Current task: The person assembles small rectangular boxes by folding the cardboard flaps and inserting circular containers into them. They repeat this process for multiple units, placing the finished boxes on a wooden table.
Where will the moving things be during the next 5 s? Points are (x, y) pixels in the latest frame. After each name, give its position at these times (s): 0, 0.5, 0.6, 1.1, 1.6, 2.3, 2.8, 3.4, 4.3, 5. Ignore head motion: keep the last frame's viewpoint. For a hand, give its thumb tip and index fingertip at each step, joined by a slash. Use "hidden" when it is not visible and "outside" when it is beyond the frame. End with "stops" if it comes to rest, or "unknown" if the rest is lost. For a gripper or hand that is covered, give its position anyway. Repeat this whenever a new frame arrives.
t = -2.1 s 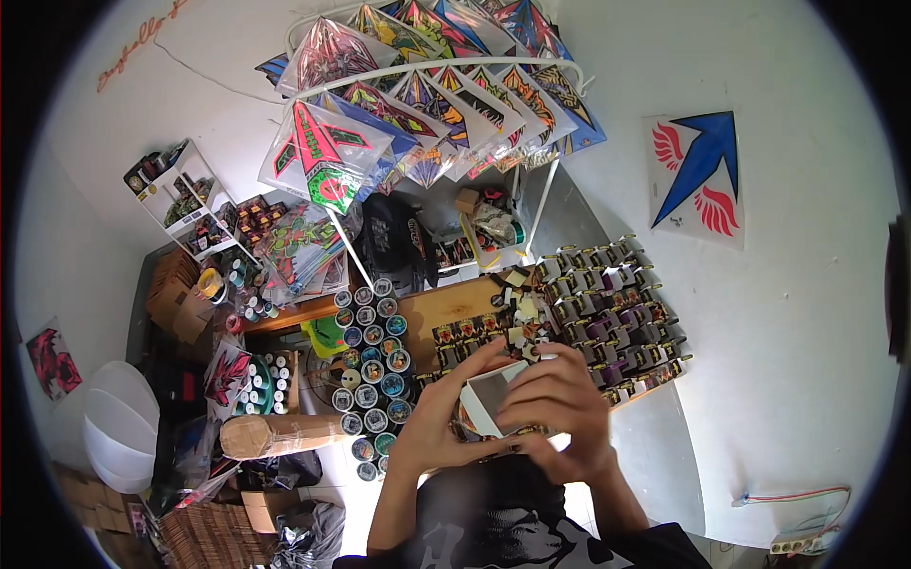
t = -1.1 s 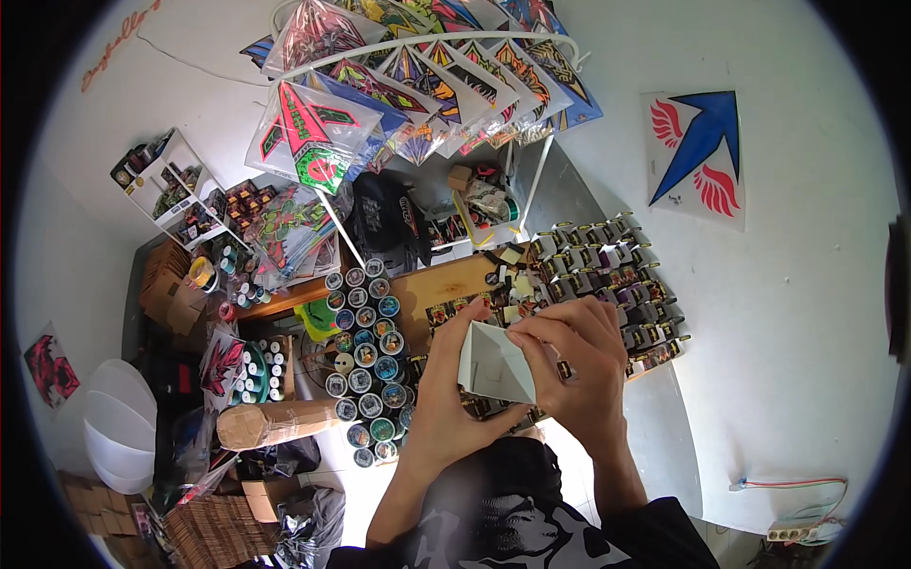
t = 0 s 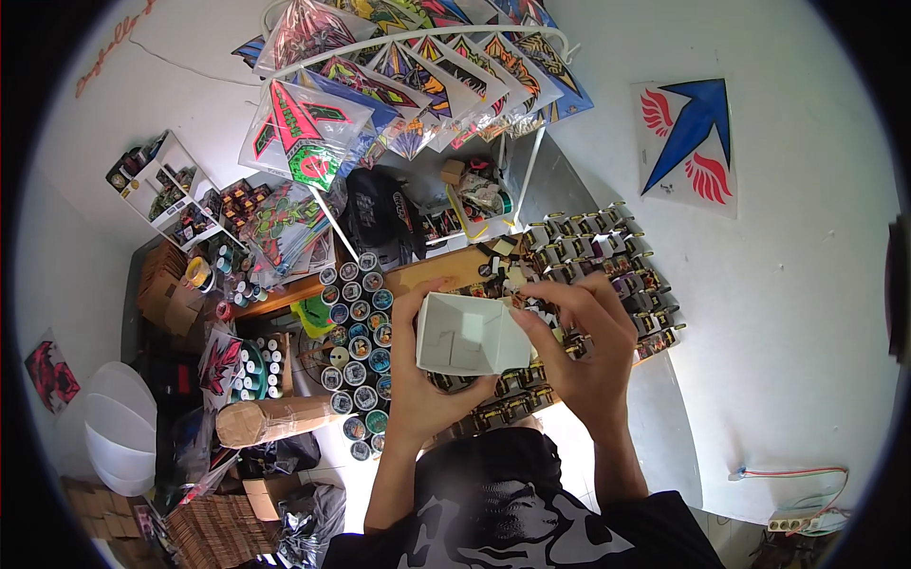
small printed cardboard box with white interior: (470, 336) (481, 357) (486, 357) (528, 379) (584, 380) (560, 385) (519, 368) (514, 352) (502, 348) (505, 348)
left hand: (492, 374)/(437, 278) (514, 411)/(468, 288) (518, 409)/(477, 291) (548, 406)/(542, 327) (586, 419)/(597, 348) (570, 410)/(562, 347) (541, 388)/(507, 338) (531, 374)/(503, 328) (518, 360)/(491, 324) (524, 362)/(494, 327)
right hand: (522, 318)/(526, 289) (520, 354)/(505, 324) (523, 356)/(508, 326) (558, 334)/(547, 319) (613, 318)/(591, 311) (571, 343)/(557, 333) (549, 338)/(538, 329) (530, 340)/(523, 327) (507, 308)/(501, 296) (511, 308)/(514, 302)

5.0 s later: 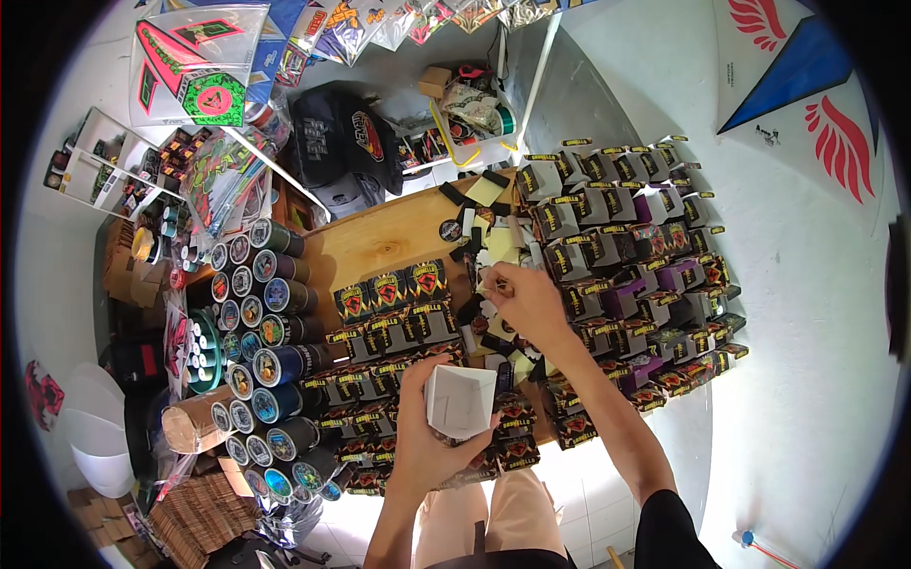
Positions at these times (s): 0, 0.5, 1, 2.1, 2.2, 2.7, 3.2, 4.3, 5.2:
small printed cardboard box with white interior: (460, 400) (464, 372) (471, 375) (464, 377) (465, 380) (470, 384) (459, 384) (461, 372) (496, 403)
white rectangular logo sticker: (498, 286) (529, 300) (552, 311) (482, 339) (481, 344) (475, 363) (458, 372) (458, 358) hidden
small tan-backed card: hidden hidden hidden hidden hidden hidden hidden (491, 295) (510, 374)
left hand: (493, 422)/(443, 361) (492, 395)/(445, 324) (503, 403)/(454, 321) (496, 410)/(449, 325) (499, 413)/(456, 327) (495, 411)/(457, 337) (481, 408)/(448, 342) (489, 399)/(452, 327) (517, 439)/(501, 350)
right hand: (491, 299)/(496, 289) (534, 321)/(543, 284) (535, 330)/(537, 271) (494, 349)/(495, 327) (492, 353)/(485, 327) (477, 367)/(457, 308) (519, 317)/(519, 298) (498, 302)/(504, 282) (514, 380)/(487, 320)

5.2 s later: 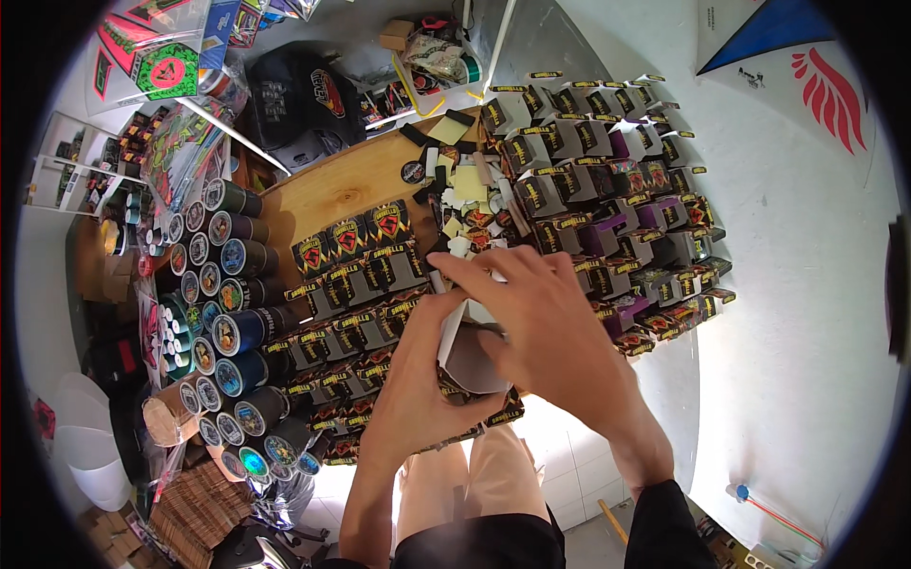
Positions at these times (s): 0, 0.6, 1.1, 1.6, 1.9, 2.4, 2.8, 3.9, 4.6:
small printed cardboard box with white interior: (470, 350) (461, 353) (462, 347) (458, 345) (462, 347) (466, 347) (476, 347) (470, 354) (455, 360)
small tan-backed card: (483, 316) hidden hidden hidden hidden (485, 317) (482, 321) (471, 330) (448, 355)
left hand: (497, 390)/(471, 289) (494, 393)/(466, 293) (498, 384)/(468, 285) (495, 386)/(464, 283) (496, 387)/(466, 288) (490, 389)/(461, 290) (498, 391)/(472, 295) (495, 396)/(465, 298) (478, 386)/(444, 313)
right hand: (487, 323)/(452, 255) (479, 331)/(436, 243) (489, 329)/(480, 320) (479, 331)/(475, 326) (482, 335)/(483, 329) (482, 337)/(485, 299) (489, 322)/(487, 282) (478, 329)/(452, 252) (508, 272)/(503, 237)

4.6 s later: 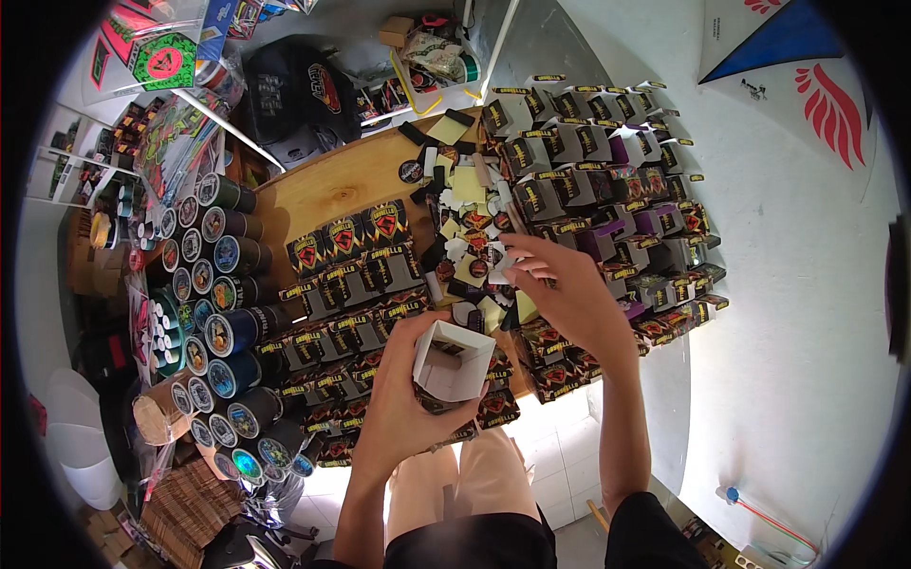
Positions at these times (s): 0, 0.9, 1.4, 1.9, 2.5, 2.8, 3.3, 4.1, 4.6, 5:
small printed cardboard box with white interior: (453, 364) (454, 356) (454, 360) (450, 362) (456, 363) (459, 362) (455, 366) (451, 376) (415, 548) outside
small tan-backed card: (446, 358) (448, 349) (448, 353) (444, 355) (449, 355) (452, 355) (447, 357) (446, 367) (408, 538) outside
round black logo sticker: hidden hidden hidden hidden hidden hidden (481, 259) (493, 260) outside hidden
left hand: (475, 389)/(443, 316) (477, 382)/(447, 310) (477, 387)/(445, 315) (476, 390)/(443, 316) (477, 390)/(447, 318) (480, 390)/(451, 318) (477, 393)/(447, 320) (479, 404)/(445, 327) (467, 559)/(389, 502) outside
right hand: (507, 276)/(502, 240) (492, 276)/(471, 238) (487, 249)/(488, 227) (486, 254)/(474, 232) (475, 273)/(482, 253) (478, 272)/(472, 249) (474, 269)/(479, 243) (501, 278)/(497, 244) outside/(506, 520) unknown

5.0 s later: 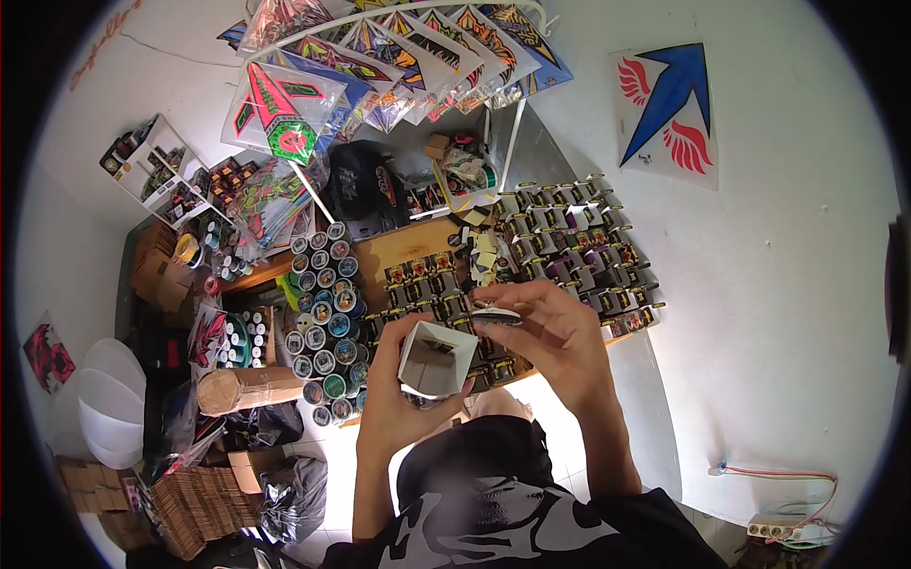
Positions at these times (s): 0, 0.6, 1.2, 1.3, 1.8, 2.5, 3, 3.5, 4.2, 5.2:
small printed cardboard box with white interior: (436, 360) (442, 368) (452, 375) (451, 373) (455, 385) (475, 481) (437, 558) (347, 545) (324, 459) (306, 457)
small tan-backed card: (434, 350) hidden hidden hidden (458, 371) (476, 458) (442, 546) (347, 534) hidden hidden
round black logo sticker: (495, 314) (445, 372) (453, 381) (449, 377) (452, 397) (474, 483) (437, 562) (350, 550) (326, 461) (309, 460)
round container with green holographic lid: (368, 402) (368, 402) (368, 402) (368, 402) (368, 402) (368, 402) (368, 402) (368, 402) (366, 402) (354, 386)
left hand: (467, 387)/(427, 319) (474, 404)/(440, 324) (485, 409)/(455, 331) (484, 407)/(452, 329) (490, 415)/(449, 339) (508, 490)/(450, 443) (476, 567)/(415, 534) (386, 560)/(320, 516) (351, 469)/(307, 437) (333, 467)/(289, 432)
right hand: (492, 331)/(491, 294) (464, 376)/(452, 367) (463, 388)/(463, 374) (459, 391)/(459, 376) (484, 378)/(478, 373) (528, 432)/(450, 426) (475, 520)/(414, 518) (363, 513)/(331, 503) (342, 403)/(338, 379) (330, 409)/(328, 373)

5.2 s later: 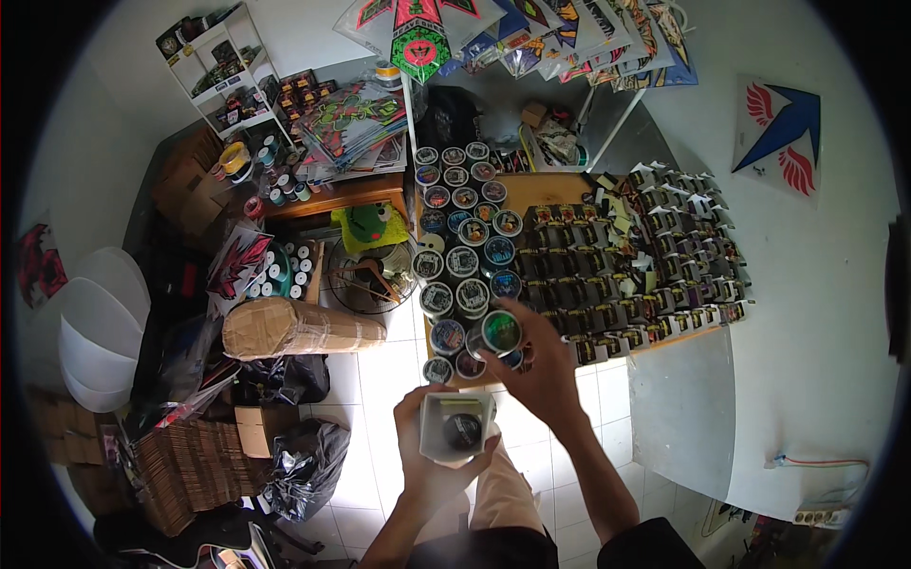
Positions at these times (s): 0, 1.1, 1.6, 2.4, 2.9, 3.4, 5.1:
small printed cardboard box with white interior: (455, 427) (466, 523) outside (489, 560) (483, 568) (482, 568) (515, 565)
round container with green holographic lid: (501, 331) (543, 506) (518, 530) (496, 511) (488, 531) (486, 536) (508, 502)
left hand: (496, 440)/(435, 387) (544, 532)/(449, 472) (545, 555)/(439, 552) (541, 554)/(450, 534) (541, 561)/(452, 542) (539, 562)/(457, 541) (572, 567)/(497, 530)
right hand: (488, 356)/(505, 303) outside outside outside/(517, 558) outside outside outside/(578, 558)

